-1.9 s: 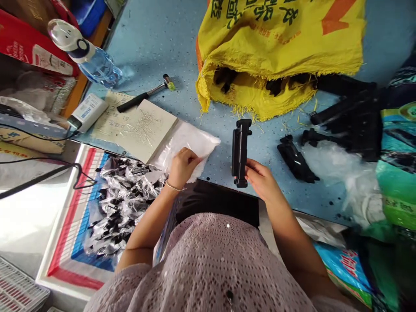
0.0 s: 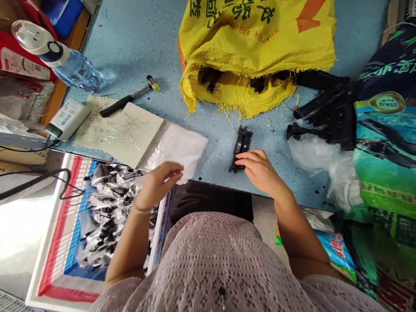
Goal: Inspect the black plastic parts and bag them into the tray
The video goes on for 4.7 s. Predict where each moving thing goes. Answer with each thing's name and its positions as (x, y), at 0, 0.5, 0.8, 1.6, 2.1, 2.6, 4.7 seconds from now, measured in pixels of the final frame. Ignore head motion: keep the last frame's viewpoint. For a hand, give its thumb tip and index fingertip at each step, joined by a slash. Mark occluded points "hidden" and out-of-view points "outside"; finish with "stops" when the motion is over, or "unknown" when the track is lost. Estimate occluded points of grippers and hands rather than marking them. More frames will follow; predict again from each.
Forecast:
black plastic part: (241, 149) (221, 155) (203, 170) (177, 163) (138, 200) hidden hidden
clear plastic bag: hidden (181, 150) (180, 150) (175, 158) (139, 192) hidden hidden
left hand: (173, 176)/(172, 173) (171, 158)/(177, 155) (175, 172)/(187, 154) (183, 200)/(183, 187) (138, 211)/(141, 207) (109, 183)/(105, 184) unknown
right hand: (237, 166)/(226, 163) (221, 165)/(214, 168) (196, 173)/(197, 180) (191, 171)/(186, 171) (189, 187)/(179, 189) (201, 170)/(200, 168) (226, 151)/(227, 158)

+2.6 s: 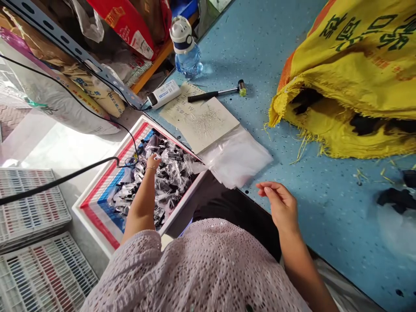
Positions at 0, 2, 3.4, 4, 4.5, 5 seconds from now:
black plastic part: hidden (365, 168) (332, 176) (355, 198) stops
black plastic part: hidden (345, 111) (345, 111) (345, 116) (355, 156) (334, 165)
right hand: (260, 189)/(257, 186) (313, 187)/(304, 194) (275, 197)/(274, 203) (325, 125)/(314, 112) (344, 170)/(339, 166) (330, 178)/(309, 181)

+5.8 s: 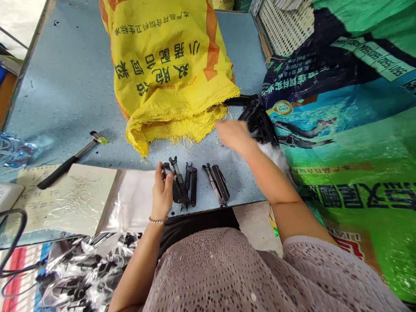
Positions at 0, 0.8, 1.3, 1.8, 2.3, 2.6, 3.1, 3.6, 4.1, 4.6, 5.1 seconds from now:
black plastic part: (216, 184) (216, 184) (216, 184) (216, 184) (216, 184) (216, 184) (216, 184) (219, 179) (221, 158) stops
black plastic part: (190, 184) (190, 184) (190, 184) (190, 184) (190, 184) (190, 184) (190, 184) (209, 183) (213, 159) stops
black plastic part: (176, 182) (205, 148) stops
black plastic part: hidden (183, 168) (179, 167) (169, 182) (181, 187) (184, 165) stops
black plastic part: (241, 101) (241, 101) (241, 101) (241, 101) (234, 107) (211, 154) (181, 176) (178, 198) (183, 205) (180, 173) (160, 182)
left hand: (163, 174)/(153, 163) (169, 157)/(178, 155) (172, 154)/(172, 153) (165, 174)/(148, 165) (175, 180)/(166, 165) (185, 176)/(183, 158) (177, 164)/(175, 165) (180, 183)/(184, 185) (180, 183)/(194, 200) (144, 198)/(146, 202) (126, 207)/(137, 195)
right hand: (209, 131)/(208, 132) (197, 168)/(188, 164) (176, 179)/(186, 180) (216, 132)/(220, 125) (233, 104)/(236, 105) (213, 153)/(205, 164) (187, 148)/(187, 166) (201, 200)/(198, 185) (201, 186)/(186, 181) (183, 189)/(178, 187) (160, 198)/(159, 199)

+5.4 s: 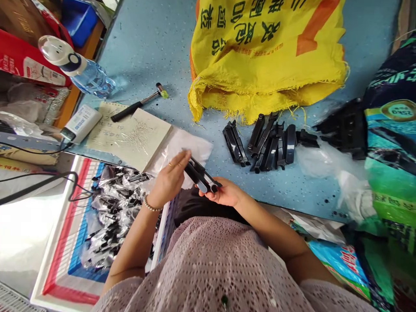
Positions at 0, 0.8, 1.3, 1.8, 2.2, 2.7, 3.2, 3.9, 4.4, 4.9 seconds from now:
black plastic part: (261, 133) (261, 133) (261, 133) (261, 133) (261, 133) (261, 133) (258, 137) (206, 151) (211, 174) (192, 157)
black plastic part: (236, 144) (233, 147) (223, 138) (203, 145) (198, 175) (136, 211) hidden hidden hidden hidden
clear plastic bag: hidden hidden (188, 151) (183, 155) (188, 154) (126, 196) hidden hidden hidden hidden
clear plastic bag: hidden hidden hidden hidden hidden hidden hidden (183, 150) (190, 151) (190, 156)
right hand: (199, 180)/(196, 187) (230, 133)/(220, 136) (221, 154)/(215, 153) (198, 159)/(195, 162) (201, 187)/(197, 192) (192, 196)/(182, 188) (256, 122)/(248, 124) (210, 164)/(204, 167) (212, 183)/(211, 187) (192, 177)/(193, 178)

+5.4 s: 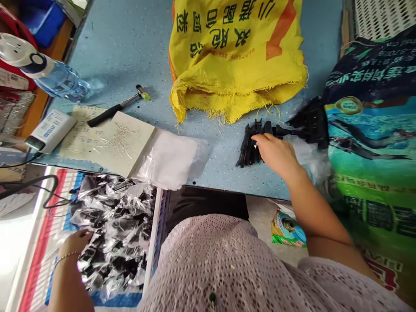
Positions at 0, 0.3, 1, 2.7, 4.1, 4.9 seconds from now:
black plastic part: (268, 131) (268, 131) (268, 131) (262, 142) (201, 146) (197, 179)
black plastic part: (248, 146) (243, 145) (190, 151) hidden hidden hidden
left hand: (96, 229)/(84, 241) (113, 218)/(103, 225) (173, 161)/(175, 161) (101, 227)/(93, 235) (175, 166)/(176, 169) (165, 166)/(172, 160)
right hand: (249, 146)/(244, 143) (240, 154)/(247, 149) (194, 165)/(189, 162) (255, 128)/(245, 129) (197, 171)/(197, 164) (207, 199)/(204, 192)

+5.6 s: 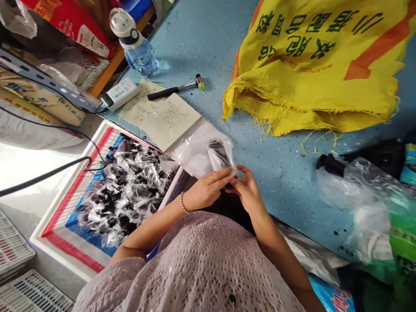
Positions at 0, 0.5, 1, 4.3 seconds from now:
black plastic part: (222, 159) (169, 177) hidden hidden
clear plastic bag: (220, 155) (164, 173) hidden hidden
yellow woven sack: (318, 62) (318, 62) (318, 62) (283, 73)
left hand: (212, 187)/(233, 178) (167, 191)/(171, 181) (121, 157)/(119, 157) unknown
right hand: (225, 179)/(227, 168) (199, 194)/(193, 188) (215, 176)/(213, 177) outside

